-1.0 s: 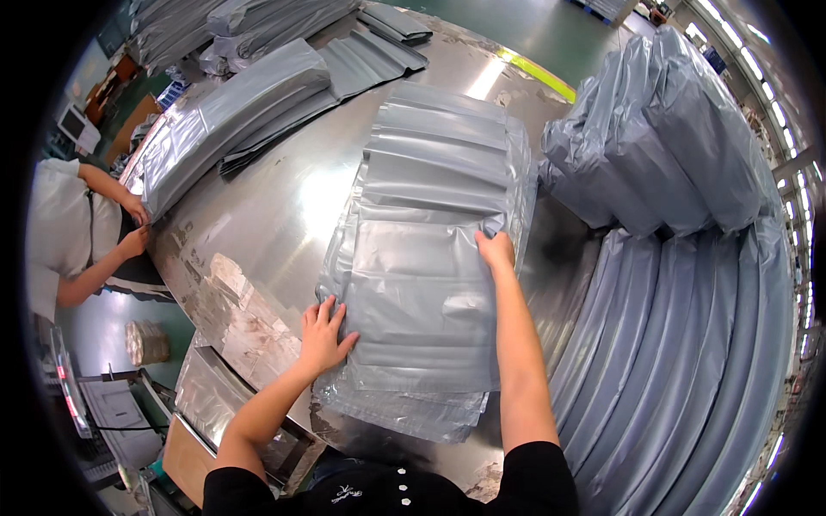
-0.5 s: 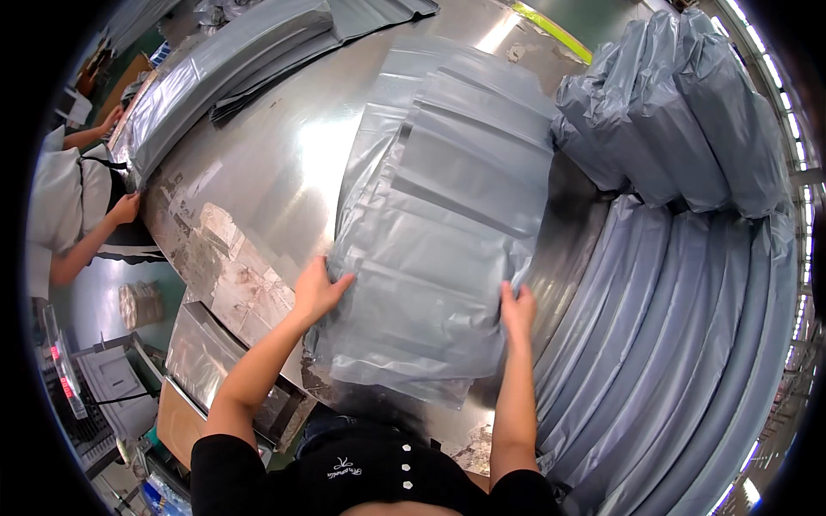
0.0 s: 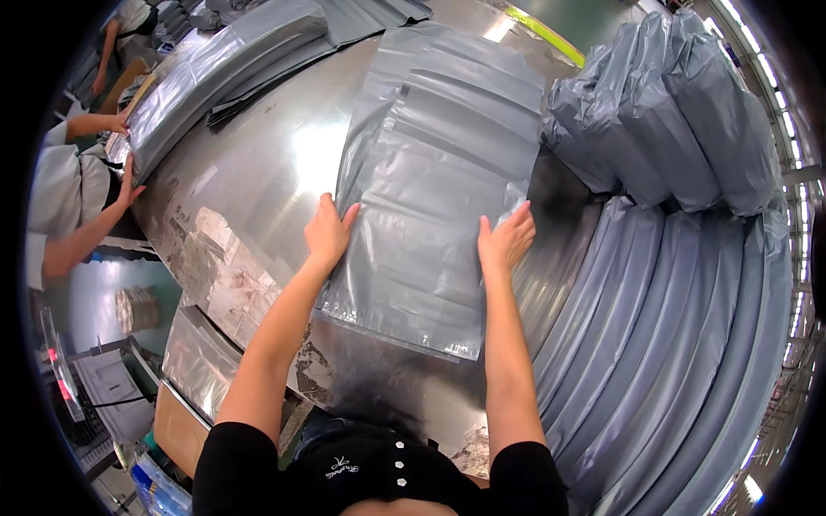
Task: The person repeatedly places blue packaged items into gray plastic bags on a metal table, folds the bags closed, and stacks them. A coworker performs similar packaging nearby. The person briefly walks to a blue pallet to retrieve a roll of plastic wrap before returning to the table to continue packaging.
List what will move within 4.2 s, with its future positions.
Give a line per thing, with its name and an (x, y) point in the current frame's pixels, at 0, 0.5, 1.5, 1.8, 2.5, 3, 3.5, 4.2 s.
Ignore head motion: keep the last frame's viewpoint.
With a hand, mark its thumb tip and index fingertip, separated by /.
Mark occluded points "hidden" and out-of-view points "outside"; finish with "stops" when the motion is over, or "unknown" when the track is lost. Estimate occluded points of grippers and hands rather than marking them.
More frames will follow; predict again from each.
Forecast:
gray plastic bag: (432, 206) (431, 213) (431, 213) (431, 213) (431, 213) (424, 188) (435, 170) (443, 168)
blue tissue package: hidden (162, 513) (177, 416) (179, 398) (278, 422) (386, 405) (358, 398) (371, 385)
left hand: (355, 209)/(333, 202) (396, 460)/(404, 454) (139, 451)/(125, 441) (145, 440)/(126, 430) (224, 446)/(218, 440) (339, 313)/(341, 300) (352, 224)/(348, 222) (358, 273)/(352, 270)
right hand: (489, 217)/(517, 206) (400, 397)/(405, 380) (359, 451)/(353, 440) (287, 462)/(279, 440) (314, 459)/(339, 402) (495, 334)/(532, 318) (410, 302)/(421, 294) (506, 279)/(503, 274)

